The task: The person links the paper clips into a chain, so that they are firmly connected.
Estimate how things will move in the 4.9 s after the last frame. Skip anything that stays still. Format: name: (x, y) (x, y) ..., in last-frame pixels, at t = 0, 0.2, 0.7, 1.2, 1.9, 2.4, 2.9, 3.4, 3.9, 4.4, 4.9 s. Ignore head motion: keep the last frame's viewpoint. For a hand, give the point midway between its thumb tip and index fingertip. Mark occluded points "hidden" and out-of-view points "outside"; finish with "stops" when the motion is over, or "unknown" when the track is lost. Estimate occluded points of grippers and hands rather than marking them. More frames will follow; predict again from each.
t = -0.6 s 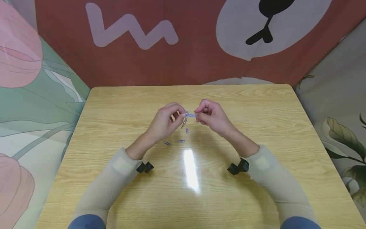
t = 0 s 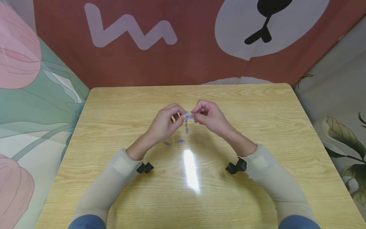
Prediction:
right hand: (195, 115) (195, 116) (199, 115) (197, 111) (194, 112) (193, 111) (193, 111) (195, 108) (193, 109) (189, 109) (189, 112)

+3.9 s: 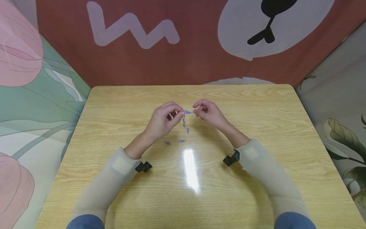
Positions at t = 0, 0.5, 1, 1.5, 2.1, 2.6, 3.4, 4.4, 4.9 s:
blue paper clip chain: (184, 120) (186, 121) (185, 122) (185, 121) (181, 120) (176, 121) (176, 124) stops
blue paper clip: (188, 113) (189, 113) (188, 113) (188, 113) (184, 113) (179, 113) (182, 115) (183, 118) (182, 115)
left hand: (185, 114) (187, 115) (185, 114) (185, 114) (181, 114) (176, 115) stops
right hand: (195, 109) (191, 109) (190, 112) (190, 113) (192, 111) (194, 111) (191, 115) (192, 117) (194, 115)

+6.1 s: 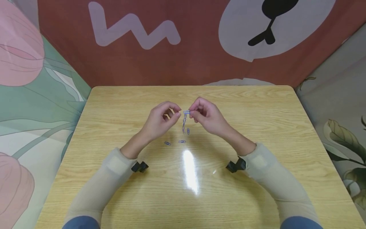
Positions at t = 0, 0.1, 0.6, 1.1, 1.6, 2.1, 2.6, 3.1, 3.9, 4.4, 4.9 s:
blue paper clip chain: (184, 123) (181, 125) (183, 123) (181, 124) (177, 120) (173, 121) (173, 122) (176, 123) (174, 123) (174, 124) (174, 126)
blue paper clip: (186, 112) (186, 112) (184, 113) (182, 113) (179, 112) stops
blue paper clip: (188, 132) (188, 132) (188, 132) (188, 132) (188, 132) (188, 132) (188, 132) (188, 132) (187, 129) (187, 122) (187, 117)
left hand: (181, 113) (182, 113) (182, 115) (179, 114) (175, 114) (174, 115) (173, 115) (173, 115) (175, 116) stops
right hand: (192, 112) (192, 113) (189, 113) (189, 113) (192, 115) (190, 126) (190, 130) (190, 130) (190, 129) (190, 122) (191, 119)

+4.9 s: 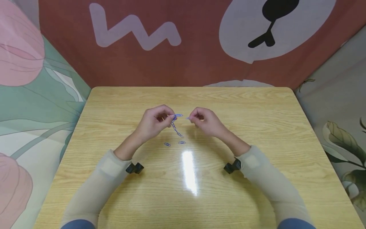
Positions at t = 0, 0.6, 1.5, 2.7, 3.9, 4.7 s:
blue paper clip: (188, 118) (185, 115) (185, 117) (184, 120) (183, 114) (180, 113)
right hand: (191, 120) (187, 116) (189, 117) (187, 118) (187, 112) (185, 112)

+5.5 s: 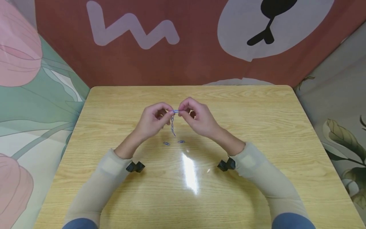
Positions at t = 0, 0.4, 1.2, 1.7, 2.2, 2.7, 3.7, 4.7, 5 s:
blue paper clip chain: (172, 125) (170, 123) (161, 126) (162, 126) (163, 125) (163, 126) (168, 128) (170, 133) (171, 133)
blue paper clip: (176, 111) (173, 111) (164, 113) (165, 112) (167, 113) (168, 114) (173, 118) hidden hidden
blue paper clip: (181, 141) (181, 141) (181, 142) (180, 142) (180, 133) (180, 128) (178, 118) (178, 122) (177, 122)
left hand: (174, 113) (170, 113) (161, 115) (162, 114) (164, 115) (165, 116) (171, 120) (174, 123) (174, 124)
right hand: (181, 112) (182, 117) (183, 141) (183, 141) (184, 134) (185, 129) (184, 118) (184, 121) (185, 121)

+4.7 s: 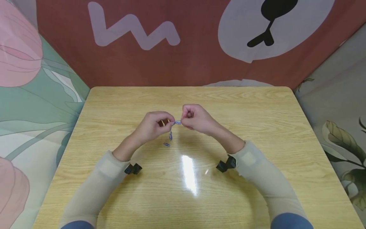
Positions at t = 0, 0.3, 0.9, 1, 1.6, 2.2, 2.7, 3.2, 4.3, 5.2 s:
blue paper clip chain: (170, 134) (172, 134) (173, 134) (172, 133) (171, 129) (176, 128) (177, 129) (173, 128) (155, 124) (155, 125)
blue paper clip: (178, 123) (178, 123) (180, 124) (179, 123) (181, 117) (178, 117) (179, 119) (177, 116) (155, 110) (156, 111)
left hand: (174, 124) (175, 125) (177, 125) (175, 124) (173, 122) (174, 116) (177, 119) (174, 116) (151, 112) (151, 112)
right hand: (185, 122) (186, 122) (186, 123) (187, 122) (188, 116) (184, 118) (184, 119) (182, 117) (172, 137) (172, 144)

